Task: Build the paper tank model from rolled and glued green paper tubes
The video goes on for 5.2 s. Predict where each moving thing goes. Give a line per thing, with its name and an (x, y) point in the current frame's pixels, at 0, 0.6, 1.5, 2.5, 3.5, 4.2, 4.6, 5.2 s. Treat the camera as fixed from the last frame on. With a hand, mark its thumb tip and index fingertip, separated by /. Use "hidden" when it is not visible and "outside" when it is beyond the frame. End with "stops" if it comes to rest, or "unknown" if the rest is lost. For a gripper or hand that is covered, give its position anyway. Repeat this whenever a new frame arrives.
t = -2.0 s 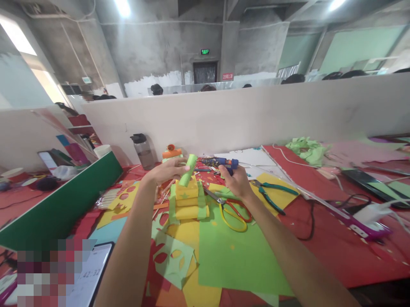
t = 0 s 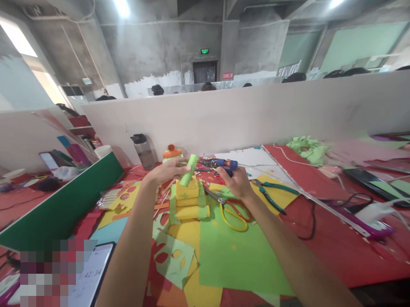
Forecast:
light green paper tube: (189, 171) (188, 167) (187, 166) (175, 169) (190, 172) (190, 173) (189, 172) (186, 179)
blue hot glue gun: (223, 165) (217, 171) (217, 173) (230, 164) hidden hidden hidden (233, 180)
left hand: (192, 168)/(196, 162) (191, 164)/(193, 159) (190, 162)/(191, 158) (177, 166)/(179, 159) (187, 175)/(194, 169) (176, 165)/(179, 166) (177, 170)/(179, 174) (172, 181)/(174, 178)
right hand: (218, 168)/(225, 177) (213, 175)/(221, 183) (212, 178)/(217, 182) (224, 174)/(232, 178) (202, 166)/(201, 162) (201, 166)/(201, 171) (201, 167)/(200, 169) (200, 178)/(198, 174)

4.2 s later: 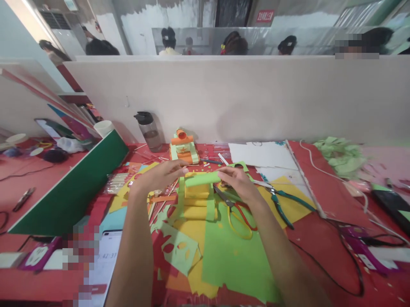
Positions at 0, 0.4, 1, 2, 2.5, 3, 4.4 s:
light green paper tube: (202, 179) (202, 178) (198, 183) (198, 185) stops
left hand: (188, 171)/(191, 167) (190, 177)/(190, 175) (181, 184)/(184, 177) (180, 188)/(183, 180) (180, 189)/(182, 182) stops
right hand: (217, 173)/(215, 174) (216, 175)/(214, 173) (213, 185)/(210, 176) (213, 187)/(211, 179) (212, 188)/(210, 181) (212, 188)/(210, 184) (211, 188)/(209, 185)

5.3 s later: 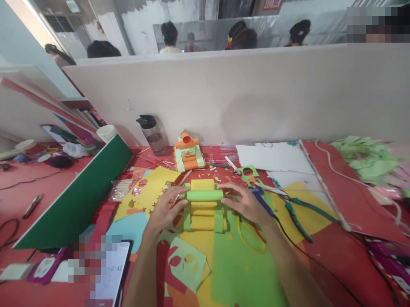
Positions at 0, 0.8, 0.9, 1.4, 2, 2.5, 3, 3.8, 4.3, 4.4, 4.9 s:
light green paper tube: (205, 195) (204, 194) (204, 194) (201, 182) (198, 183) (198, 191) (213, 185) (202, 175) stops
yellow and green paper tank body: (204, 211) (204, 211) (204, 211) (202, 203) (202, 200) (203, 214) (219, 215) (203, 201) (210, 204) stops
left hand: (186, 200)/(188, 189) (183, 195)/(185, 183) (181, 193)/(182, 184) (186, 198)/(188, 187) (188, 193)/(185, 176) (185, 200)/(185, 180) (189, 175)/(192, 165) (188, 178)/(186, 172) (185, 179)/(183, 172) (186, 179)/(184, 173) (208, 194)/(212, 188)
right hand: (222, 199)/(218, 187) (226, 194)/(221, 184) (228, 193)/(223, 184) (215, 215)/(220, 180) (216, 207)/(220, 176) (230, 191)/(226, 175) (238, 187)/(235, 183) (216, 191)/(221, 186) (228, 191)/(229, 188) (237, 185)/(237, 186) (227, 217)/(219, 212)

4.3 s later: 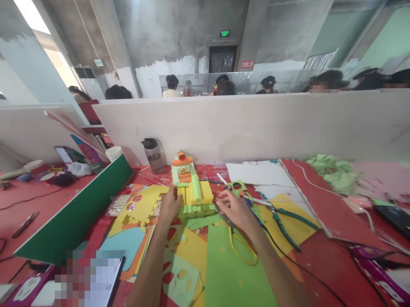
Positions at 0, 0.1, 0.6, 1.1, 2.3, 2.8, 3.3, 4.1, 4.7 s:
left hand: (181, 193)/(179, 187) (181, 192)/(179, 188) (199, 199)/(203, 196) (212, 217)/(220, 203) (145, 181)/(146, 184) (131, 183)/(130, 188) (159, 188)/(158, 188) (170, 193)/(167, 199) (180, 196)/(177, 191)
right hand: (218, 201)/(219, 199) (225, 194)/(226, 196) (216, 221)/(209, 216) (212, 233)/(208, 233) (258, 192)/(253, 195) (247, 213)/(242, 196) (254, 206)/(252, 189) (247, 202)/(245, 190) (216, 212)/(211, 206)

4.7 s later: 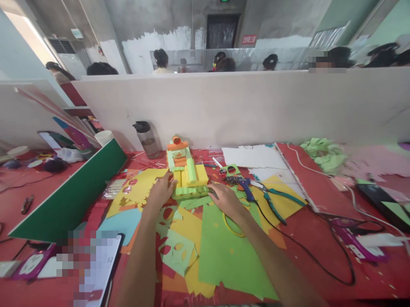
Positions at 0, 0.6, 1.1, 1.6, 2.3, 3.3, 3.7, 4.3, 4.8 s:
scissors with red and yellow handles: (231, 217) (231, 217) (231, 217) (245, 208) (265, 197) (308, 212) (282, 209) (276, 223) (306, 249)
large green paper sheet: (233, 246) (233, 246) (233, 246) (233, 246) (224, 235) (201, 221) (204, 226) (205, 221) (200, 212)
left hand: (175, 179)/(173, 175) (172, 178)/(172, 178) (202, 213)/(202, 210) (215, 218)/(203, 217) (212, 208)/(210, 204) (190, 190)/(183, 197) (194, 205)/(195, 193) (190, 199)/(193, 189) (186, 192)/(187, 183)
right hand: (210, 193)/(206, 188) (211, 192)/(208, 188) (219, 204)/(218, 197) (223, 202)/(223, 198) (243, 183)/(240, 182) (251, 182)/(244, 188) (247, 184)/(241, 192) (253, 208)/(245, 200) (245, 205)/(233, 196)

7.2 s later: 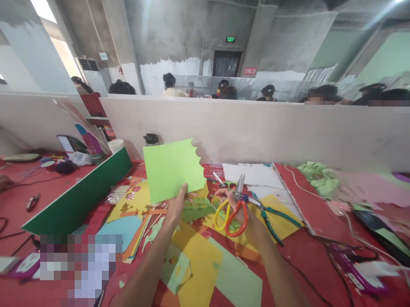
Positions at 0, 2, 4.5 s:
scissors with red and yellow handles: (234, 209) (216, 212) (217, 209)
left hand: (185, 183)/(193, 196) (188, 185)/(196, 200) (196, 189)/(199, 205)
right hand: (225, 197)/(220, 195) (210, 211)/(203, 204) (208, 206)/(206, 207)

